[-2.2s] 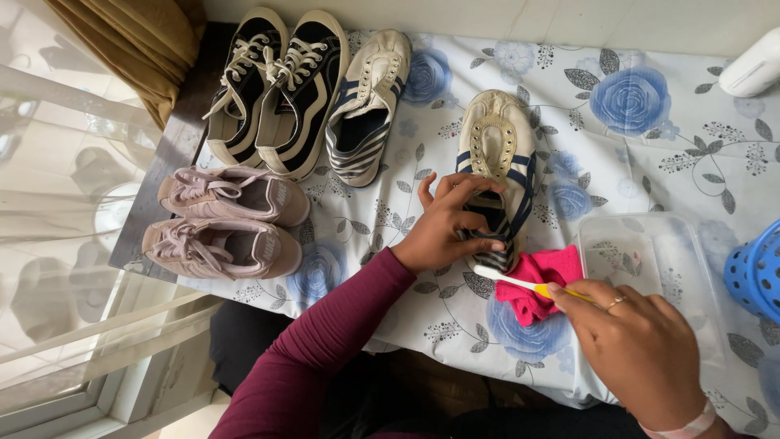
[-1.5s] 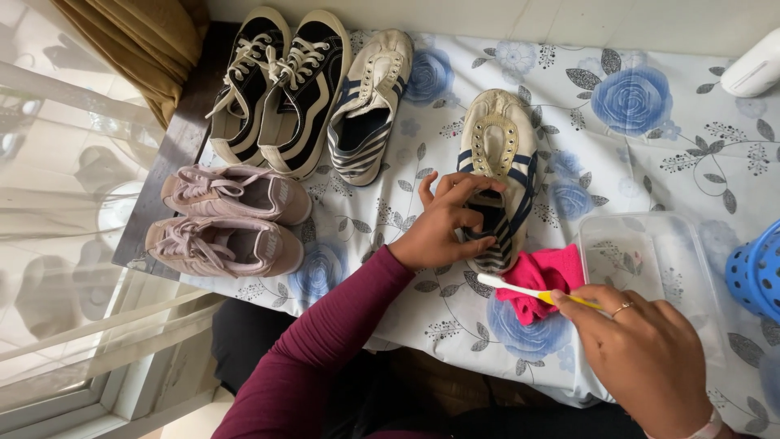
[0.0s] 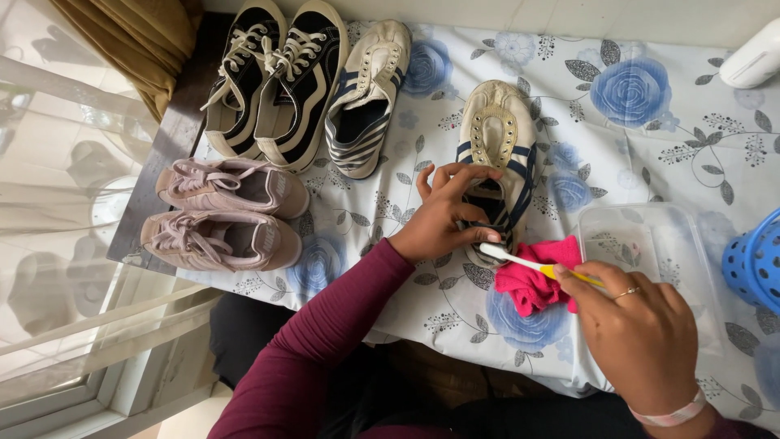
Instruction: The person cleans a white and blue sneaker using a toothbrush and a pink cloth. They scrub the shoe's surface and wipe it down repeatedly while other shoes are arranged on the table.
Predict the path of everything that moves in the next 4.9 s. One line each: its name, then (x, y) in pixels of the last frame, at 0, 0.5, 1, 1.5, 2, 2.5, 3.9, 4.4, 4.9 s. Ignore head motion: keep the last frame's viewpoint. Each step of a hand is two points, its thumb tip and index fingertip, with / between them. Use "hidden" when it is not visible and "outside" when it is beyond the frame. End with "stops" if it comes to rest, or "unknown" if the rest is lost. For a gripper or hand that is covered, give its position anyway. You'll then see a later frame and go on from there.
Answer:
yellow and white toothbrush: (558, 273) (577, 273) (574, 276) (554, 274) (551, 276) (555, 269) (552, 273) (551, 277) (549, 269)
left hand: (498, 243)/(484, 238) (499, 238)/(481, 238) (500, 237)/(483, 239) (500, 237)/(486, 241) (497, 232)/(483, 241) (495, 230)/(479, 245) (487, 220)/(473, 225) stops
right hand: (583, 292)/(558, 274) (604, 291)/(580, 279) (596, 297)/(578, 281) (601, 291)/(554, 273) (594, 290)/(553, 273) (602, 285)/(563, 267) (591, 288)/(556, 270) (588, 290)/(555, 271) (597, 278)/(563, 267)

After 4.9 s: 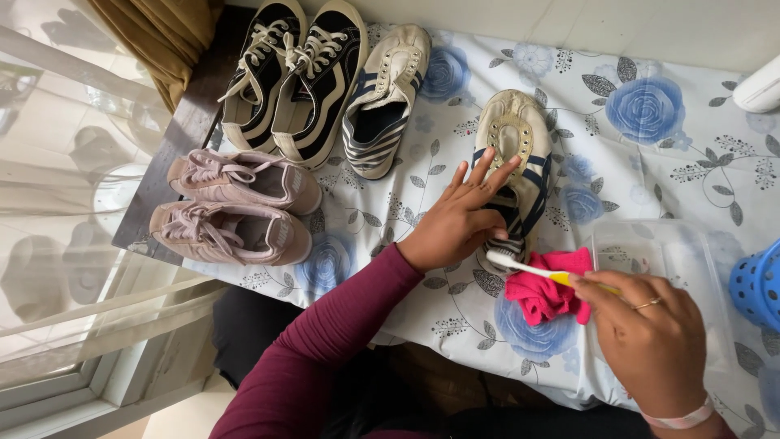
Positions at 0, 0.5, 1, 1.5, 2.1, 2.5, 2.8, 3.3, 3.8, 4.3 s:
yellow and white toothbrush: (565, 279) (575, 275) (569, 289) (574, 287) (572, 283) (582, 274) (670, 278) (675, 328) (688, 340) (688, 340)
pink cloth: (547, 287) (547, 287) (547, 287) (547, 287) (547, 287) (547, 287) (547, 287) (582, 294) (563, 287) (514, 301)
left hand: (503, 232)/(495, 235) (503, 231)/(497, 236) (503, 231)/(496, 234) (503, 231)/(496, 236) (503, 232)/(497, 236) (505, 233)/(497, 236) (517, 247)/(520, 232) (606, 313)/(602, 288) (568, 275)/(552, 282) (522, 242)/(503, 231)
right hand: (611, 291)/(579, 278) (615, 289)/(584, 280) (598, 306)/(578, 288) (600, 304)/(581, 289) (608, 299)/(580, 285) (618, 287)/(596, 278) (702, 301)/(686, 272) (697, 347)/(682, 318) (582, 303)/(592, 277) (528, 267)/(535, 258)

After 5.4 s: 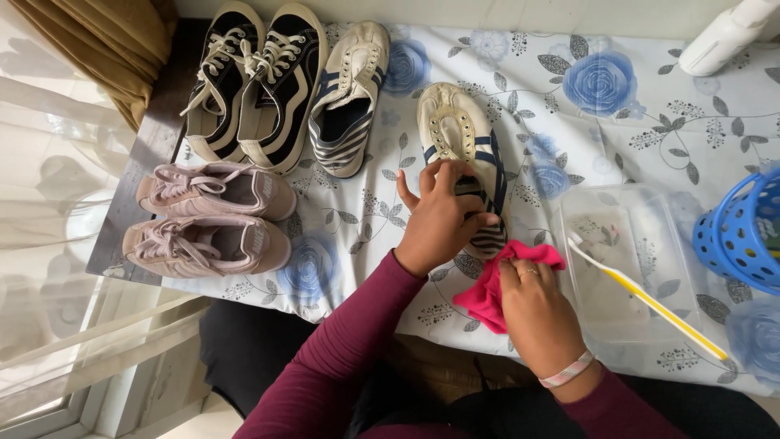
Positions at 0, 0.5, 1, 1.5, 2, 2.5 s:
white sneaker with blue stripes: (463, 167) (465, 161) (475, 165) (503, 187) (506, 186) (505, 193)
pink cloth: (497, 287) (493, 288) (488, 296) (494, 293) (493, 302) (495, 305)
left hand: (498, 219)/(475, 224) (496, 217)/(471, 224) (486, 236)/(477, 244) (480, 243)/(462, 245) (484, 244)/(468, 244) (464, 243)/(445, 246)
right hand: (517, 289)/(502, 264) (503, 276)/(501, 234) (497, 288)/(490, 242) (481, 302)/(484, 259) (509, 283)/(508, 264) (512, 288)/(500, 263)

